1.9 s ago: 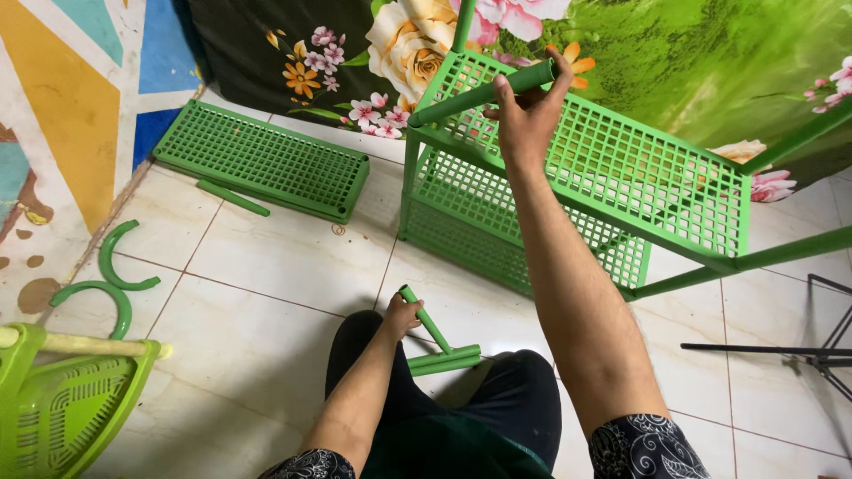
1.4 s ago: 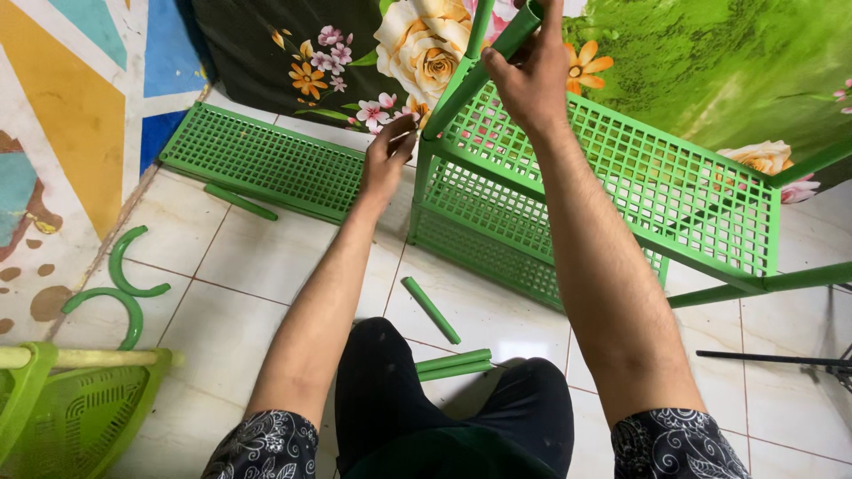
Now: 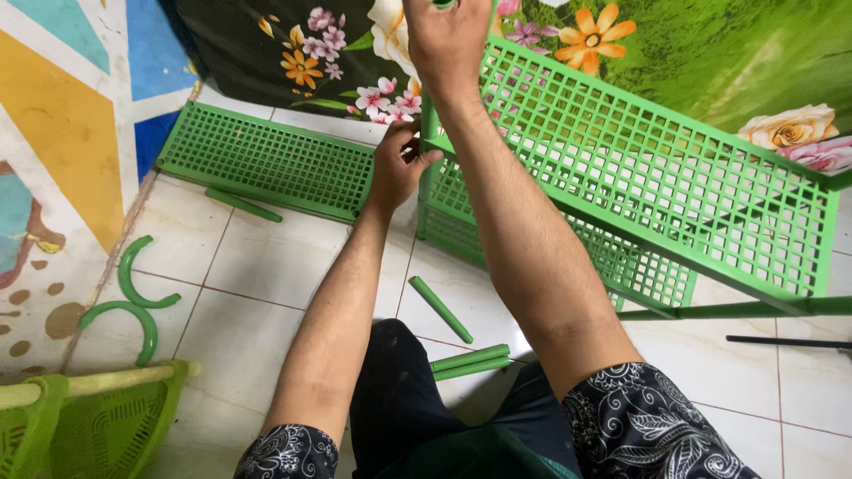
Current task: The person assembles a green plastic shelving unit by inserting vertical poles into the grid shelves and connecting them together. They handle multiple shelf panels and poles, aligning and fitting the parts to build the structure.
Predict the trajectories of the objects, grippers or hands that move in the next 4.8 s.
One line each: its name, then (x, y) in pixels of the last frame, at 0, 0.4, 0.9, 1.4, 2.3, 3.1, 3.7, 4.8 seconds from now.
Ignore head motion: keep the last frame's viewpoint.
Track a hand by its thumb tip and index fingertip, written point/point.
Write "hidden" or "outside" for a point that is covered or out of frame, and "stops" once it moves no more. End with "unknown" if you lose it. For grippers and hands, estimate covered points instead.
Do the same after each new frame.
green plastic shelving unit: (599, 213) (599, 213) (609, 222) (607, 192) (594, 200) (604, 219) stops
short green plastic pole: (470, 367) (470, 367) (470, 367) (470, 367) (470, 367) (470, 367) (461, 374) (537, 251)
left hand: (441, 151)/(432, 116) (439, 155)/(428, 127) (441, 125)/(438, 89) (459, 108)/(449, 90) (440, 137)/(396, 79) (442, 319)/(416, 254) (409, 346)/(394, 298) (561, 230)/(540, 192)
right hand: outside outside (775, 283)/(845, 312) (840, 230)/(821, 237) (771, 230)/outside (502, 317)/(540, 279) (473, 375)/(467, 360) (547, 251)/(506, 252)

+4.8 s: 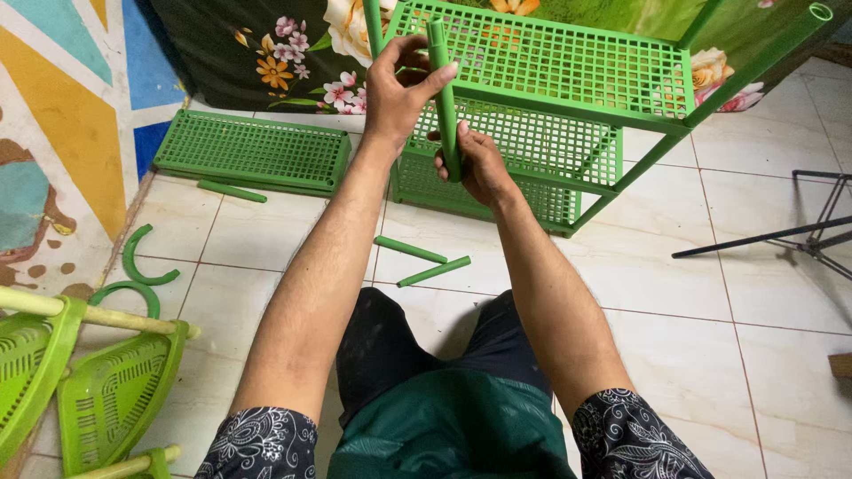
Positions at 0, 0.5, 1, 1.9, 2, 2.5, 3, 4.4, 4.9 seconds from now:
long green plastic pole: (373, 20) (373, 20) outside outside outside outside outside outside outside
short green plastic pole: (445, 100) (462, 29) (438, 29) (413, 31) (411, 25) (437, 48) (462, 91) (440, 245) (440, 245)
left hand: (452, 66)/(435, 45) (379, 49)/(345, 17) (383, 48)/(369, 49) (341, 17)/(342, 4) (334, 15)/(335, 1) (361, 29)/outside (442, 49)/(430, 23) (384, 72)/(383, 60) (387, 98)/(383, 69)
right hand: (464, 117)/(436, 134) (469, 71)/(469, 67) (453, 68)/(467, 61) (445, 41)/(449, 29) (453, 34)/(455, 13) (495, 35)/(490, 29) (487, 71)/(455, 91) outside outside

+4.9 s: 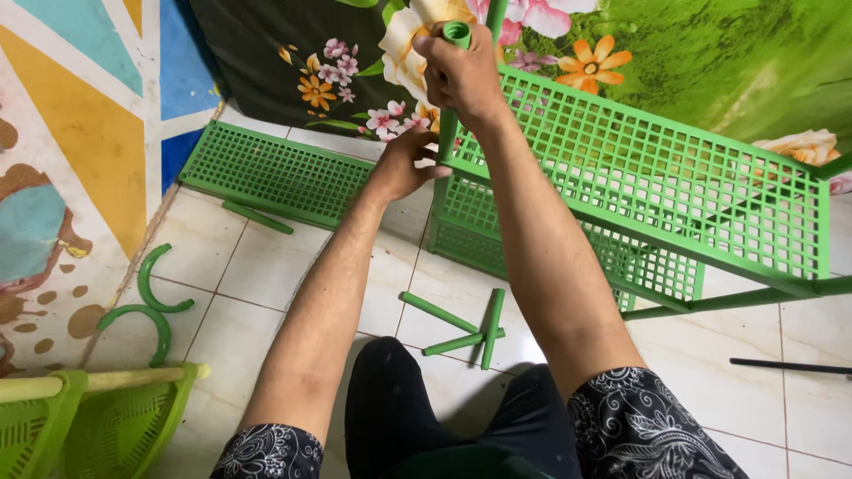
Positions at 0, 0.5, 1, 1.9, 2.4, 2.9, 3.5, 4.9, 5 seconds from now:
long green plastic pole: (450, 101) (455, 83) (471, 79) (552, 92) stops
green plastic shelving unit: (606, 220) (606, 220) (606, 220) (575, 193) (572, 213) (574, 210) (576, 197) (561, 168) (559, 174)
left hand: (448, 174)/(448, 141) (455, 165)/(450, 134) (458, 156)/(449, 131) (437, 122)/(434, 96) (434, 87)/(432, 72) (462, 88)/(466, 68) (432, 53)/(457, 48) (435, 116)/(420, 95) (438, 127)/(425, 107)
right hand: (422, 40)/(441, 62) (410, 63)/(433, 72) (438, 19)/(443, 50) (776, 251)/(786, 234) (789, 229)/(791, 211) (846, 224)/(813, 205) outside/(851, 209) (766, 254)/(789, 217) (759, 261)/(785, 223)

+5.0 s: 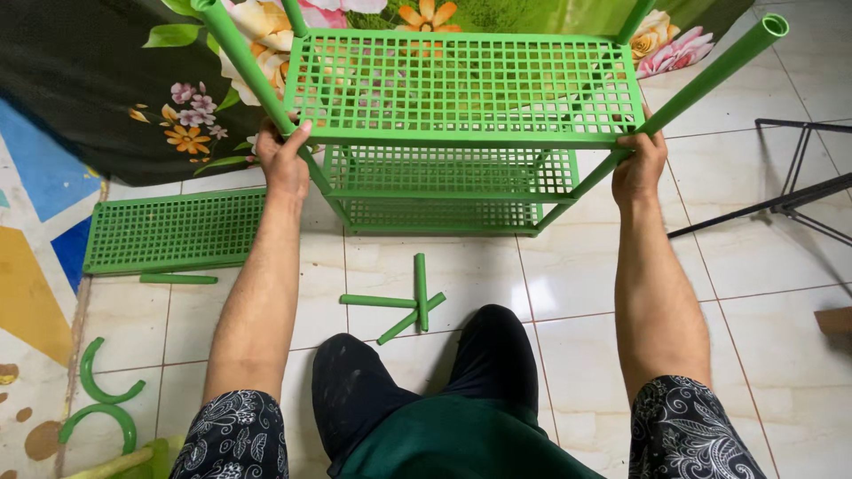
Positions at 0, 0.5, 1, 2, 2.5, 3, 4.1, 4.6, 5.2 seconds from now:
green plastic shelving unit: (455, 133) (467, 149) stops
green grid shelf panel: (182, 232) (182, 232) (182, 232) (161, 228) (149, 232) (111, 228) (147, 138) (454, 96) (591, 185)
left hand: (307, 128)/(288, 114) (321, 157)/(263, 115) (198, 229)/(110, 214) (258, 290)/(246, 286) (260, 269)/(266, 271) (202, 261)/(189, 255) outside (208, 149)/(205, 123) (318, 151)/(317, 137)
right hand: (628, 140)/(638, 100) (625, 150)/(673, 157) (379, 212)/(409, 195) (311, 246)/(318, 248) (290, 250)/(294, 252) (265, 242)/(273, 239) (392, 112)/(382, 81) (745, 84)/(743, 54) (747, 144)/(762, 113)

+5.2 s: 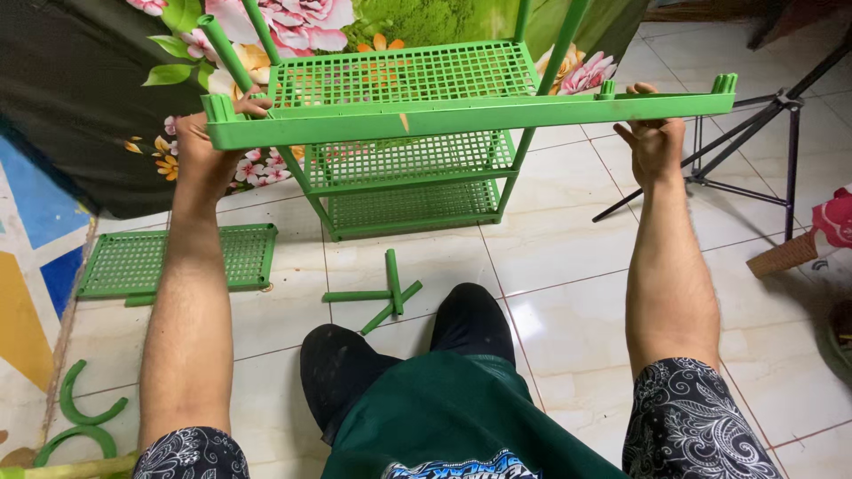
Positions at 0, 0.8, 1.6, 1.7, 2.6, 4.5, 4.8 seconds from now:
green grid shelf panel: (473, 114) (404, 88) (447, 104) (459, 109) (476, 171) outside outside
left hand: (266, 125)/(266, 118) (152, 95)/(183, 102) (227, 98)/(256, 109) (270, 121)/(290, 126) (363, 215)/(369, 202) unknown
right hand: (632, 115)/(637, 89) (634, 59)/(621, 62) (631, 131)/(615, 143) (612, 154)/(601, 163) (570, 218)/(563, 217) outside outside

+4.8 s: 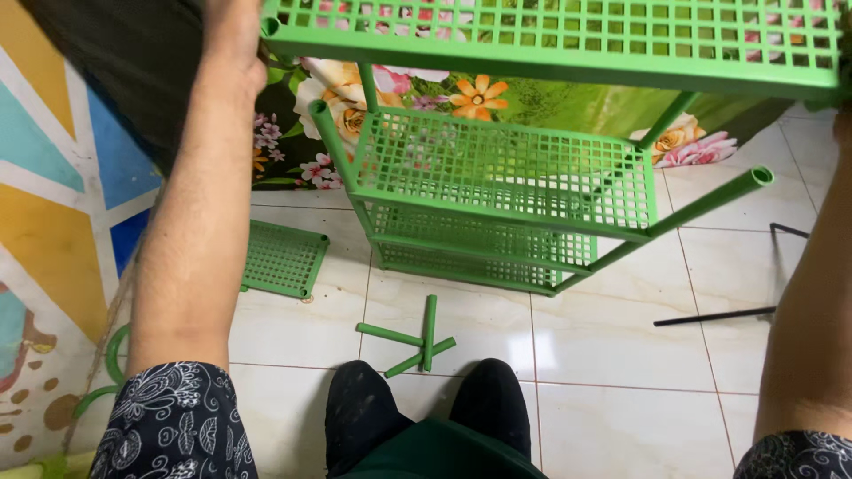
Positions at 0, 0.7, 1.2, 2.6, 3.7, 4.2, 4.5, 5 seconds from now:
green grid shelf panel: (546, 29) (529, 56) (518, 50) (496, 53) (487, 68) (478, 74) (475, 76) (476, 83)
left hand: outside (324, 47)/(326, 28) (322, 45)/(322, 22) (323, 53)/(318, 29) (309, 56)/(310, 39) (300, 60)/(306, 40) (292, 64)/(304, 42) (285, 82)/(298, 59)
right hand: (824, 27)/(819, 15) (737, 82)/(734, 83) (731, 84)/(734, 83) (703, 60)/(705, 48) (692, 99)/(698, 86) (681, 107)/(685, 93) (675, 110)/(675, 95) (683, 148)/(692, 105)

